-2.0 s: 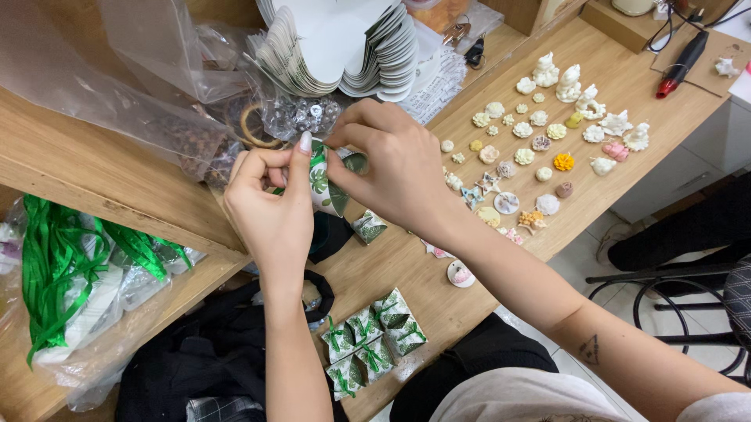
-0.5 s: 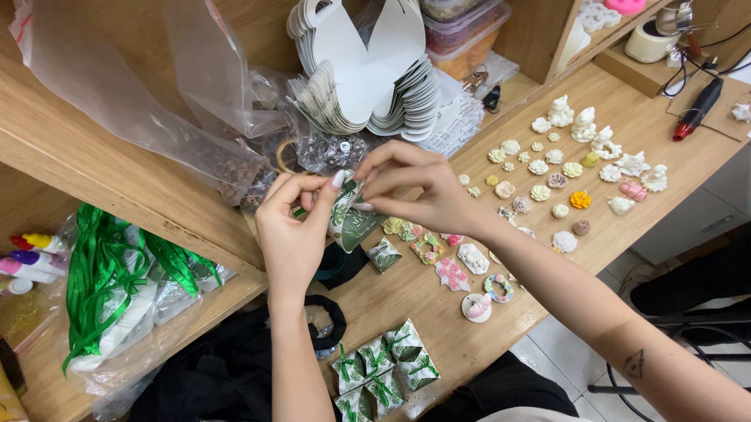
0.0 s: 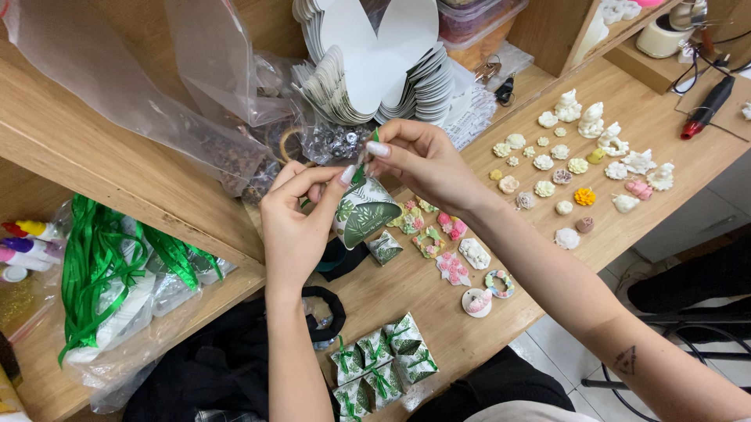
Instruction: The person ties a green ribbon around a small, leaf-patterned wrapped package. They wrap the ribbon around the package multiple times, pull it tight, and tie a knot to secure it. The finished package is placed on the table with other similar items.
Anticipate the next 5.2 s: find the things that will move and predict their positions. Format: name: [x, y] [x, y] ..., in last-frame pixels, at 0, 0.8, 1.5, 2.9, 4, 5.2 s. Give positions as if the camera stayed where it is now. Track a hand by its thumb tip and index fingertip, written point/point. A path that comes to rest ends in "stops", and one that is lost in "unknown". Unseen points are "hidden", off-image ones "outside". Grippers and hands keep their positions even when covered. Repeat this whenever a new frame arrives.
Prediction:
green satin ribbon: [361, 171] [358, 200] [340, 180] [345, 172] [347, 171] [336, 191]
right hand: [378, 151]/[372, 152] [382, 179]/[374, 141] [375, 215]/[347, 201] [358, 159]/[354, 157] [354, 161]/[345, 158] [376, 188]/[350, 179]

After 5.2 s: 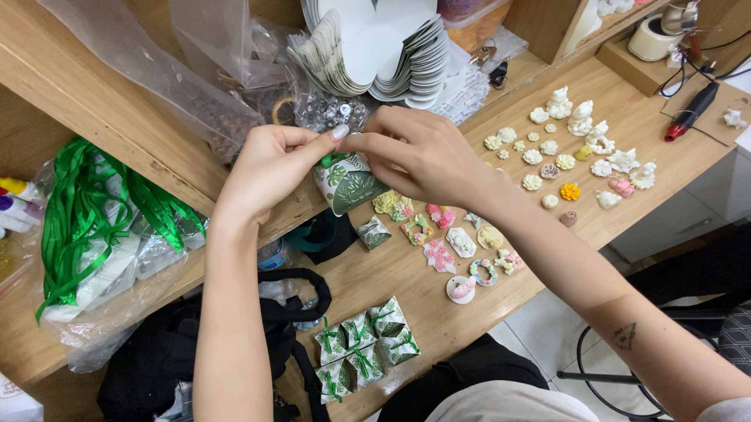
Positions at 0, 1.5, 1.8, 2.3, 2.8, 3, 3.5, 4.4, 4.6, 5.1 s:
green and white leaf-patterned gift box: [349, 183] [347, 181] [352, 176] [339, 182] [323, 170] [320, 169] [314, 179] [304, 168] [303, 164] [299, 164]
green satin ribbon: [332, 158] [353, 146] [358, 146] [329, 166] [313, 163] [311, 164] [304, 186] [313, 169] [310, 169] [302, 162]
left hand: [339, 135]/[339, 148] [346, 141]/[345, 152] [345, 140]/[345, 148] [364, 205]/[341, 182] [340, 188]/[334, 173] [326, 191]/[327, 179] [315, 209]/[311, 197] [308, 197]/[309, 186] [312, 188]/[305, 179] [313, 187]/[310, 172]
right hand: [372, 157]/[347, 143] [356, 173]/[372, 162] [375, 158]/[381, 151] [369, 166]/[371, 165] [356, 185]/[358, 183] [355, 178]/[349, 171] [332, 157]/[305, 139] [346, 209]/[352, 189] [345, 214]/[347, 199] [345, 213]/[344, 204]

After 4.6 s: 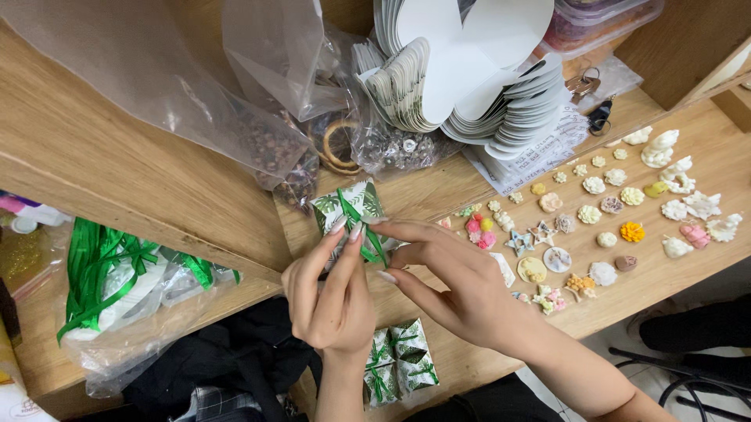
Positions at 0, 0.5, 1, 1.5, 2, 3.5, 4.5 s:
green and white leaf-patterned gift box: [350, 215] [346, 218] [341, 221] [336, 222] [335, 224] [315, 207] [327, 213]
green satin ribbon: [357, 222] [350, 216] [352, 222] [346, 223] [346, 228] [328, 204] [340, 214]
left hand: [356, 240]/[351, 235] [358, 244]/[360, 235] [360, 253]/[362, 248] [360, 244]/[349, 241] [359, 261]/[363, 244] [350, 254]/[355, 231] [345, 247]/[344, 230]
right hand: [392, 282]/[398, 265] [393, 282]/[393, 270] [391, 274]/[391, 262] [391, 279]/[389, 267] [384, 290]/[387, 278] [394, 235]/[383, 219] [384, 233]/[381, 222]

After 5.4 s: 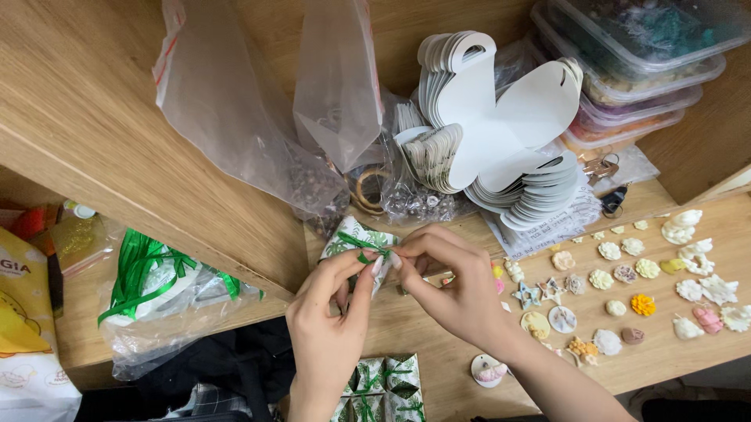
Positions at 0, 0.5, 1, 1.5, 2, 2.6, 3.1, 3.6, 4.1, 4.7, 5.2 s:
green and white leaf-patterned gift box: [358, 247] [355, 247] [361, 250] [361, 252] [349, 254] [356, 269] [378, 269] [373, 268] [374, 264] stops
green satin ribbon: [367, 246] [366, 248] [363, 250] [372, 258] [362, 266] [350, 274] [356, 272] [356, 272] [362, 268] [361, 264] [361, 259]
left hand: [370, 270]/[360, 252] [372, 279]/[370, 248] [377, 277]/[375, 252] [372, 284]/[360, 269] [367, 291]/[358, 296] [346, 284]/[319, 329] [351, 277]/[312, 309] [346, 279]/[314, 313] [355, 287]/[331, 314] [355, 293]/[357, 312] [358, 295]/[361, 321]
right hand: [400, 264]/[398, 255] [395, 261]/[394, 252] [404, 267]/[405, 259] [408, 275]/[382, 237] [392, 267]/[355, 253] [369, 265]/[359, 251] [338, 253]/[361, 243] [328, 261]/[347, 250] [330, 254]/[343, 248] [331, 249]/[346, 236] [333, 241]/[341, 233]

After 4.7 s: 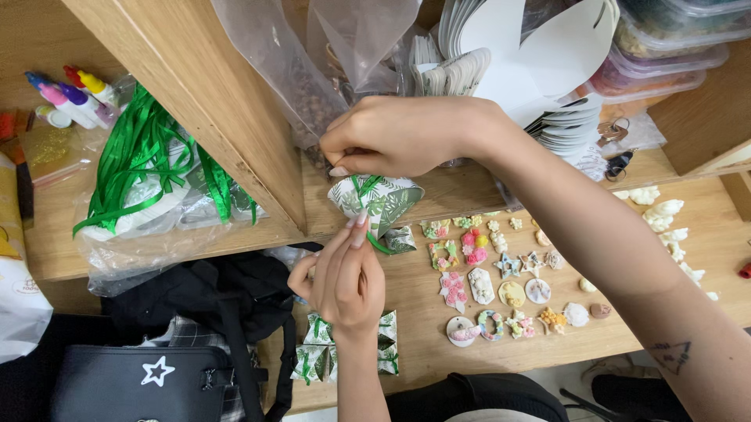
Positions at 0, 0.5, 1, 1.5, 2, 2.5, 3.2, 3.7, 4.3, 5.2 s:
green and white leaf-patterned gift box: [377, 200] [379, 198] [377, 202] [384, 214] [402, 205] [391, 190] [393, 185] [385, 195] [389, 192] [385, 182]
green satin ribbon: [365, 199] [366, 194] [366, 194] [377, 206] [392, 199] [383, 182] [391, 170] [387, 219] [381, 190] [382, 179]
left hand: [357, 226]/[359, 240] [361, 227]/[364, 248] [396, 241]/[331, 233] [441, 236]/[344, 233] [383, 217]/[365, 186] [382, 200]/[372, 187] [390, 191]/[348, 141] [385, 173]/[379, 163] [366, 189]/[358, 182] [373, 202]/[369, 195]
right hand: [340, 173]/[355, 164] [341, 168]/[350, 163] [331, 164]/[352, 155] [464, 219]/[457, 204] [452, 262]/[463, 220] [410, 241]/[426, 225] [424, 222]/[431, 180] [409, 170]/[389, 136] [411, 184]/[387, 151] [402, 223]/[410, 212]

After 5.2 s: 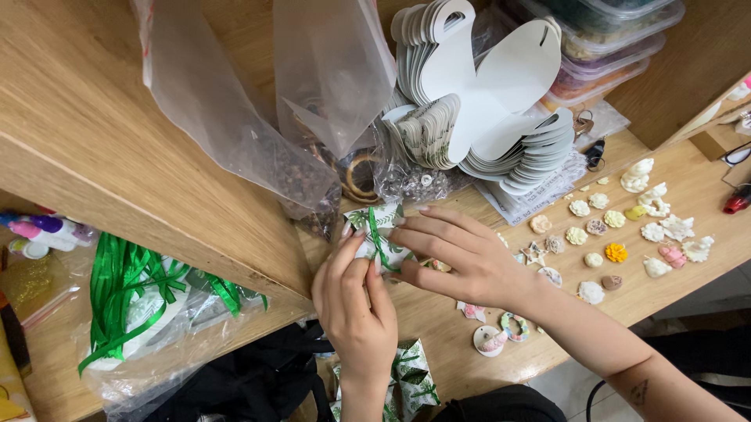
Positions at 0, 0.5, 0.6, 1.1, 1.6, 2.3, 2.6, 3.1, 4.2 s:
green satin ribbon: [374, 234] [375, 231] [378, 230] [370, 237] [373, 241] [380, 254] [385, 262] [382, 260] [377, 244]
left hand: [373, 261]/[367, 256] [375, 259]/[368, 256] [376, 260]/[373, 256] [379, 259]/[375, 260] [402, 265]/[390, 262] [404, 277]/[383, 269] [395, 278]/[365, 280] [388, 275]/[364, 277] [384, 272]/[355, 258]
right hand: [407, 273]/[413, 262] [405, 236]/[406, 224] [403, 231]/[404, 222] [400, 242]/[404, 229] [427, 269]/[426, 252] [435, 271]/[430, 260] [421, 290]/[420, 276] [420, 294]/[419, 276] [408, 265]/[407, 246]

